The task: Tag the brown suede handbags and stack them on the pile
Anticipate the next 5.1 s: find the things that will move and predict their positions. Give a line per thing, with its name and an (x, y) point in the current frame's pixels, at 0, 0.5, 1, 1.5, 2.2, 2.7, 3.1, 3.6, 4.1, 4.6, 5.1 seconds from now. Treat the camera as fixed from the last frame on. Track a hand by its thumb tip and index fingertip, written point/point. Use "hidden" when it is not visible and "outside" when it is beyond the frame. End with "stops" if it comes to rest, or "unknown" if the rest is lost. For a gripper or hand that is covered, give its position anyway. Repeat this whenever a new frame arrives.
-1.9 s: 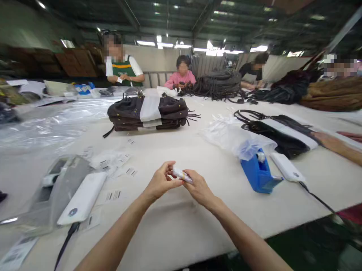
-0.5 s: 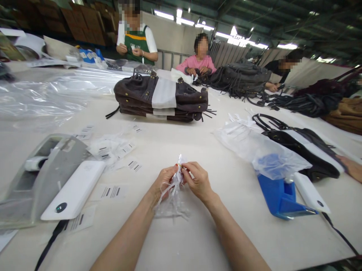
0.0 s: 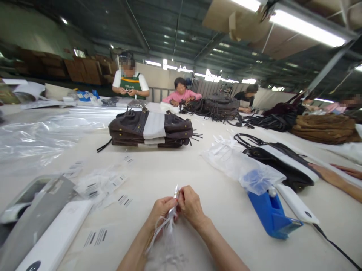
bundle of white hang tags with strings: (174, 203) (173, 207) (182, 217) (181, 222) (179, 209) (173, 207) (167, 202) (170, 197) (169, 201) (165, 201) (169, 204)
small yellow rubber band: hidden hidden (188, 203) (211, 190) hidden hidden hidden hidden hidden hidden hidden
left hand: (178, 198)/(180, 205) (180, 203)/(182, 209) (188, 215)/(186, 216) (185, 225)/(187, 222) (182, 212)/(183, 210) (173, 205)/(180, 204) (171, 203)/(174, 198) (172, 200)/(171, 194) (176, 205)/(173, 198) (171, 200)/(170, 198) (173, 201)/(174, 200)
right hand: (183, 192)/(180, 195) (187, 192)/(185, 193) (193, 203)/(189, 203) (217, 193)/(215, 195) (268, 178)/(266, 180) (281, 184)/(278, 184) (173, 199)/(174, 200) (183, 192)/(181, 189) (175, 199)/(179, 199) (191, 193)/(196, 188) (175, 197)/(176, 202)

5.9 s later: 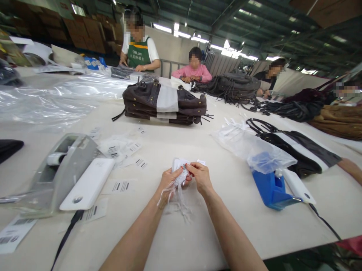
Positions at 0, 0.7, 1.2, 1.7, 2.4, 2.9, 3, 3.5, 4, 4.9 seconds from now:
left hand: (185, 169)/(186, 168) (183, 169)/(182, 167) (177, 165)/(179, 165) (181, 170)/(181, 167) (177, 166)/(178, 165) (173, 163)/(177, 164) (173, 164)/(177, 164) (176, 164)/(179, 164) (175, 164)/(177, 165) (176, 165)/(175, 165)
right hand: (185, 165)/(188, 170) (185, 165)/(187, 168) (197, 161)/(198, 165) (180, 164)/(183, 169) (196, 163)/(198, 163) (196, 161)/(198, 165) (197, 163)/(201, 164) (183, 163)/(185, 167) (192, 165)/(194, 167) (178, 164)/(179, 169)

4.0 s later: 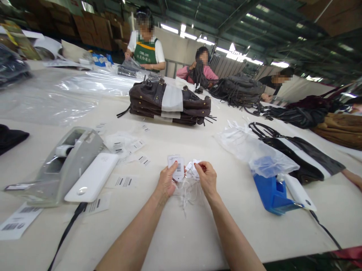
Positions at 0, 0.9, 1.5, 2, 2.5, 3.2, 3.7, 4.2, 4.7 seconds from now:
bundle of white hang tags with strings: (179, 170) (176, 169) (178, 168) (177, 170) (180, 170) (194, 171) (198, 165) (196, 163) (199, 159)
left hand: (178, 163)/(179, 164) (178, 164)/(178, 164) (173, 162)/(178, 163) (177, 163)/(180, 163) (179, 165)/(179, 166) (173, 166)/(172, 161) (200, 169)/(200, 166) (197, 169)/(192, 161) (203, 164)/(202, 159)
right hand: (194, 165)/(196, 167) (180, 162)/(182, 168) (188, 162)/(189, 166) (181, 166)/(182, 168) (182, 168)/(184, 169) (215, 168)/(214, 169) (202, 166)/(203, 168) (198, 166)/(197, 169) (204, 162)/(201, 162)

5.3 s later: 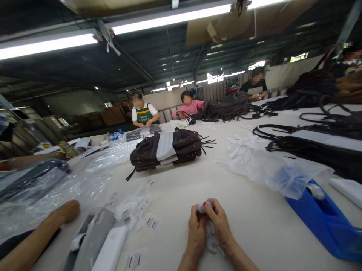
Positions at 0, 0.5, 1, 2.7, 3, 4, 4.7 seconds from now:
right hand: (206, 204)/(205, 206) (202, 201)/(202, 205) (237, 138)/(248, 125) (219, 193)/(216, 188) stops

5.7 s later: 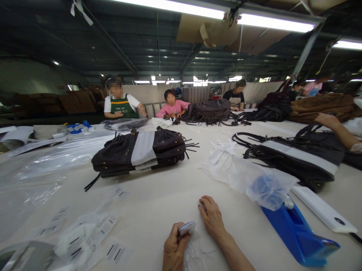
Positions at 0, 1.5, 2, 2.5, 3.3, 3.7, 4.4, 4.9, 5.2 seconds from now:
bundle of white hang tags with strings: (187, 229) (187, 229) (187, 228) (177, 232) (171, 247) (185, 243) (203, 227) (233, 222) (244, 224)
left hand: (189, 231)/(189, 231) (189, 231)/(188, 230) (188, 232)/(188, 230) (180, 230)/(175, 219) (176, 247)/(173, 238) (181, 253)/(176, 235) (175, 243)/(174, 231) stops
right hand: (202, 205)/(199, 201) (201, 204)/(199, 202) (201, 205)/(199, 202) (199, 206)/(197, 204) (180, 246)/(176, 237) (195, 249)/(192, 239) (216, 236)/(206, 218) (238, 223)/(236, 211) (253, 225)/(250, 219)

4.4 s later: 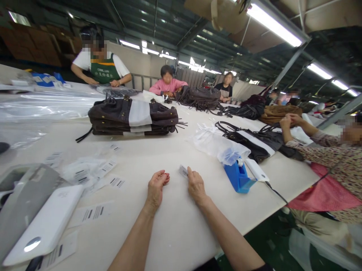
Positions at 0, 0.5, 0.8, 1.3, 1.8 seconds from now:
bundle of white hang tags with strings: (184, 172) (204, 170) (211, 174) (210, 172) (215, 174)
right hand: (192, 178)/(187, 168) (208, 170)/(208, 166) (216, 173)/(215, 172) (217, 176)/(216, 175) (190, 188)/(188, 177)

